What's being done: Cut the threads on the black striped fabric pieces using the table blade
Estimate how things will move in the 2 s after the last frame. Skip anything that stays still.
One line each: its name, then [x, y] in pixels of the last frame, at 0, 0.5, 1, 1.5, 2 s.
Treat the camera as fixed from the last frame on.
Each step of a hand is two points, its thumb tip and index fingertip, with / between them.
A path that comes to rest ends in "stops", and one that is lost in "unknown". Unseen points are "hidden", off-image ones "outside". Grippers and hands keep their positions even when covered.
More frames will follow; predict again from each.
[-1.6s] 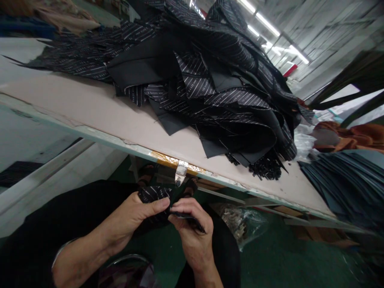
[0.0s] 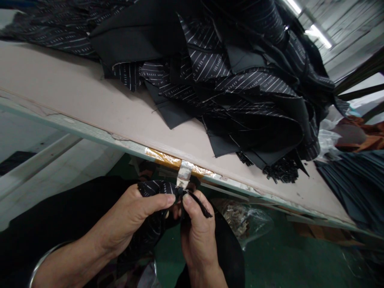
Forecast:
left hand: [179, 196]/[178, 205] [179, 197]/[176, 206] [179, 195]/[175, 207] [181, 191]/[176, 202] [181, 193]/[175, 197]
right hand: [186, 195]/[185, 212] [185, 195]/[185, 212] [185, 195]/[186, 213] [187, 189]/[186, 203] [185, 191]/[185, 203]

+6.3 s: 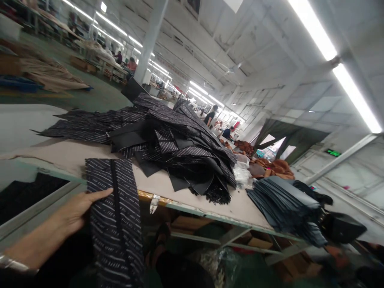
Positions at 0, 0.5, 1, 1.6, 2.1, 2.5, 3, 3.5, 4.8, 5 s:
black striped fabric piece: [117, 222] hidden hidden [119, 218] [119, 207] [122, 210] [144, 230] [145, 240] [141, 226] [141, 226]

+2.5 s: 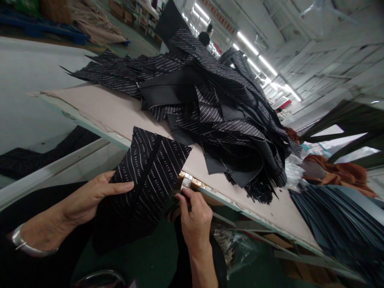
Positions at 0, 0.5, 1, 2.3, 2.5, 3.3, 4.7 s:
black striped fabric piece: [149, 184] [173, 220] [173, 230] [169, 212] [169, 210] [172, 206] [173, 203]
left hand: [139, 185]/[140, 182] [160, 228]/[164, 224] [183, 216]/[173, 220] [182, 199]/[178, 215] [182, 200]/[177, 216] [184, 197]/[182, 211] [185, 199]/[181, 208]
right hand: [181, 195]/[180, 191] [192, 212]/[194, 198] [180, 225]/[181, 214] [187, 206]/[182, 222] [188, 207]/[184, 223] [186, 202]/[184, 217] [184, 203]/[181, 216]

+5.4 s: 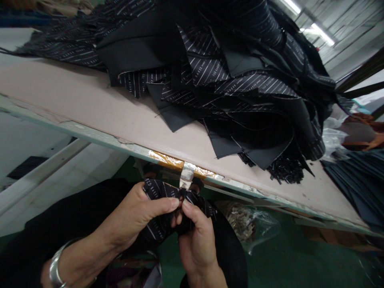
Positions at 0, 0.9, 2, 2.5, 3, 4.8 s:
black striped fabric piece: [167, 208] [171, 202] [171, 201] [184, 188] [196, 177] hidden
right hand: [185, 202]/[182, 221] [184, 199]/[182, 212] [183, 197]/[182, 212] unknown

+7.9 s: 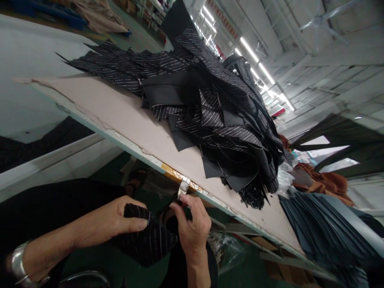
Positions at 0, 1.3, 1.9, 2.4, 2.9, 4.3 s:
black striped fabric piece: [149, 236] [170, 230] [167, 215] [169, 214] [170, 211] [175, 205]
left hand: [151, 224]/[140, 233] [182, 222]/[171, 228] [180, 203]/[167, 214] [181, 202]/[178, 217] [182, 203]/[178, 213] [182, 198]/[175, 203]
right hand: [176, 203]/[178, 198] [178, 234]/[176, 232] [174, 231]/[176, 230] [183, 210]/[178, 226] [182, 206]/[177, 221] [185, 200]/[179, 203]

